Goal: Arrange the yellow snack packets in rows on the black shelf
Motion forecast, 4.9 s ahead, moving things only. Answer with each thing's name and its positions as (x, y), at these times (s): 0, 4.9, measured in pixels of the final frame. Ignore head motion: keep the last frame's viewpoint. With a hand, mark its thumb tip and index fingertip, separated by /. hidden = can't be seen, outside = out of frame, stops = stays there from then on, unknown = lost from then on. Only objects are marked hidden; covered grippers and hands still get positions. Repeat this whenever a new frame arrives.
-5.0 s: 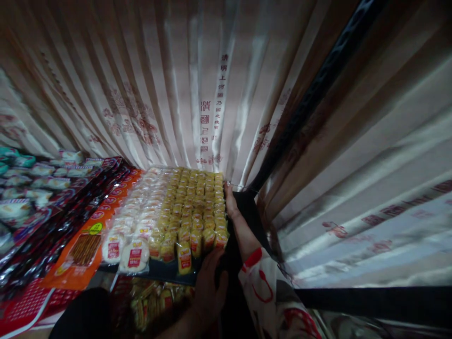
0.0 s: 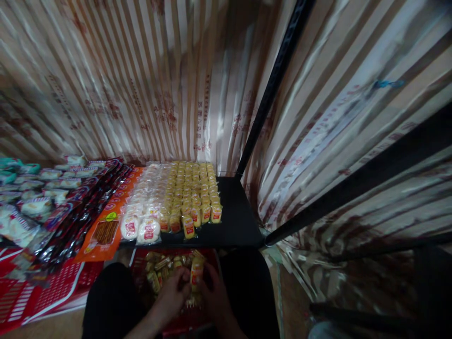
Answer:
yellow snack packet: (197, 269) (217, 172)
left hand: (186, 284)/(191, 279) (174, 277)/(173, 277)

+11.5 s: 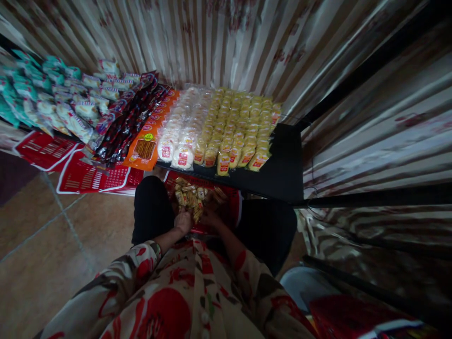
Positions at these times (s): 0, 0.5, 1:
yellow snack packet: (197, 214) (199, 213) (214, 201)
left hand: (190, 219)/(193, 214) (198, 218)/(196, 213) (200, 213)/(209, 208)
right hand: (198, 214)/(197, 212) (202, 206)/(201, 207) (221, 200)/(221, 202)

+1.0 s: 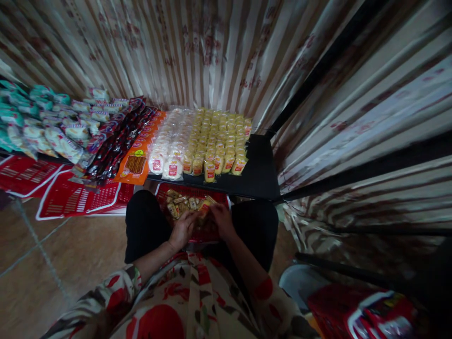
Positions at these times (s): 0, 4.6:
yellow snack packet: (205, 206) (249, 136)
left hand: (194, 219)/(201, 214) (266, 170)/(268, 170)

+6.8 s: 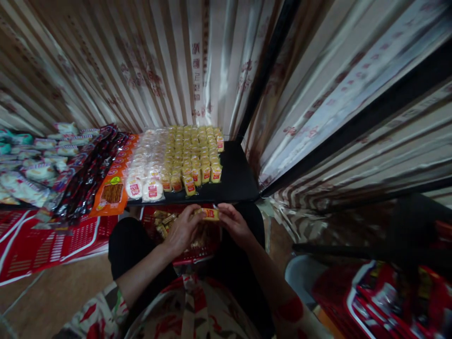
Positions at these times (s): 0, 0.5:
yellow snack packet: (208, 214) (229, 208)
left hand: (196, 222)/(206, 215) (216, 200)/(234, 200)
right hand: (220, 213)/(219, 207) (233, 206)/(224, 199)

